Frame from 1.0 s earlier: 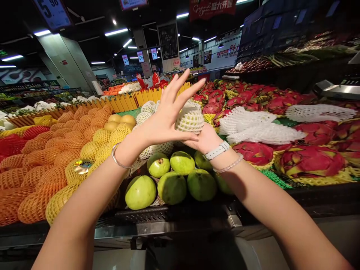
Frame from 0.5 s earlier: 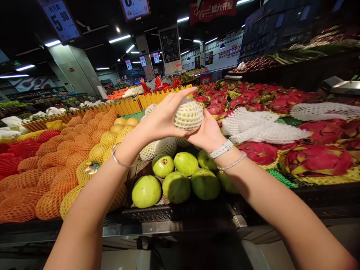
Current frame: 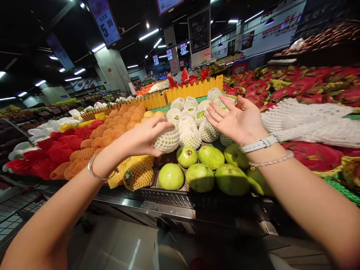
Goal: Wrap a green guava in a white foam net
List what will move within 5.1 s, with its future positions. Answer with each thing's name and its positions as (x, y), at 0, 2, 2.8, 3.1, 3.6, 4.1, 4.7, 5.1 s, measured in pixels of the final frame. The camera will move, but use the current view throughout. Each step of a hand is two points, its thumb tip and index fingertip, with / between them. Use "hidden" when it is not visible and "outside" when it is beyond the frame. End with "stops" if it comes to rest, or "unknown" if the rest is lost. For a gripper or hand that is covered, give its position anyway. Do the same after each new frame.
green guava wrapped in white foam net: (166, 139) (166, 153) stops
white foam net sleeve: (329, 111) outside (330, 75) (196, 140) (207, 93) (207, 109) (200, 120) (197, 113)
left hand: (164, 150)/(175, 128) (182, 168)/(185, 157) (159, 175)/(167, 166) (166, 149)/(171, 144) (193, 102)/(186, 106) (198, 116)/(197, 117) (212, 126)/(197, 118) (190, 115)/(189, 105)
right hand: (236, 94)/(223, 94) outside outside (239, 114)/(223, 116) (224, 90)/(233, 93) (219, 115)/(218, 99) (210, 130)/(199, 117) (210, 123)/(205, 104)

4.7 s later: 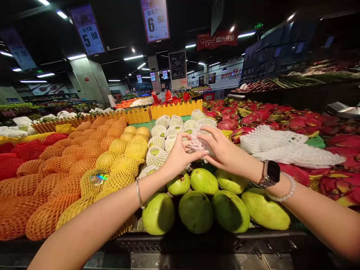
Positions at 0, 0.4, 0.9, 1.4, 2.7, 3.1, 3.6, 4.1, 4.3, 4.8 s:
white foam net sleeve: (196, 143) (194, 135) (198, 140) (201, 145) (210, 144) (210, 150) (198, 148) (193, 147) (193, 147) (195, 143)
green guava: (232, 179) (232, 179) (232, 179) (232, 179) (232, 179) (232, 179) (232, 179) (230, 178) (238, 169) (244, 145)
left hand: (210, 150)/(190, 139) (185, 136)/(182, 125) (185, 144)/(192, 126) (183, 144)/(193, 128) (200, 152)/(200, 161) (204, 161)/(207, 157) (194, 152)/(193, 157) (191, 152)/(189, 158) (190, 152)/(189, 156) (188, 146)/(186, 153)
right hand: (203, 153)/(192, 138) (205, 145)/(199, 125) (208, 135)/(206, 136) (208, 135)/(202, 137) (210, 150)/(197, 130) (209, 147)/(195, 138) (239, 193)/(218, 172) (235, 195)/(214, 173) (240, 182)/(219, 163) (251, 138)/(231, 131)

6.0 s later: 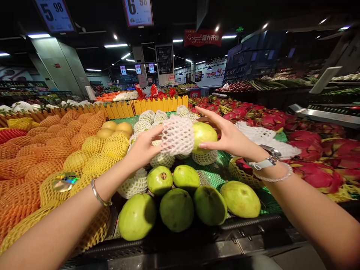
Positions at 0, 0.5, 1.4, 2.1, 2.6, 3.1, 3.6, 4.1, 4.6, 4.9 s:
white foam net sleeve: (178, 137) (180, 143) (180, 146) (188, 131) (188, 125) (189, 124) (185, 123) (186, 129) (185, 134) (180, 131)
green guava: (202, 138) (200, 146) (192, 151) (190, 146) (194, 142) (193, 140) (186, 131) (186, 135) (184, 141) (183, 139)
left hand: (172, 143)/(179, 132) (179, 152)/(186, 134) (179, 152)/(181, 132) (183, 148)/(186, 148) (177, 142)/(182, 142) (190, 154)/(185, 135) (180, 143)/(177, 120) (183, 150)/(177, 118) (187, 157)/(177, 124) (190, 159)/(170, 124)
right hand: (195, 148)/(193, 108) (192, 160)/(185, 115) (188, 155)/(186, 131) (191, 143)/(200, 132) (196, 134)/(201, 131) (197, 129)/(193, 131) (200, 133)/(202, 132) (198, 141)/(203, 141) (198, 139)/(205, 141) (200, 134)/(201, 129)

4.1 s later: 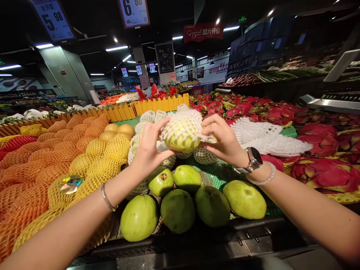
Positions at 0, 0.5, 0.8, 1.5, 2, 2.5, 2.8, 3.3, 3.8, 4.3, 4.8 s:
white foam net sleeve: (183, 129) (182, 134) (177, 131) (183, 136) (191, 151) (191, 147) (186, 142) (186, 142) (186, 141) (182, 145) (186, 141)
green guava: (182, 136) (179, 141) (179, 140) (181, 139) (188, 153) (188, 149) (184, 142) (184, 143) (183, 141) (179, 146) (184, 142)
left hand: (181, 150)/(173, 118) (186, 158)/(172, 124) (189, 159)/(166, 125) (178, 152)/(175, 127) (180, 162)/(185, 136) (186, 164)/(182, 128) (179, 154)/(177, 130) (178, 151)/(175, 126) (174, 141)/(167, 135) (166, 120)/(172, 122) (173, 143)/(174, 126)
right hand: (196, 140)/(202, 140) (196, 139)/(204, 140) (197, 134)/(199, 128) (202, 117)/(185, 130) (199, 132)/(198, 132) (199, 142)/(189, 128) (195, 139)/(183, 120) (194, 146)/(182, 120) (192, 143)/(183, 125) (185, 141)/(175, 136) (190, 132)/(178, 134)

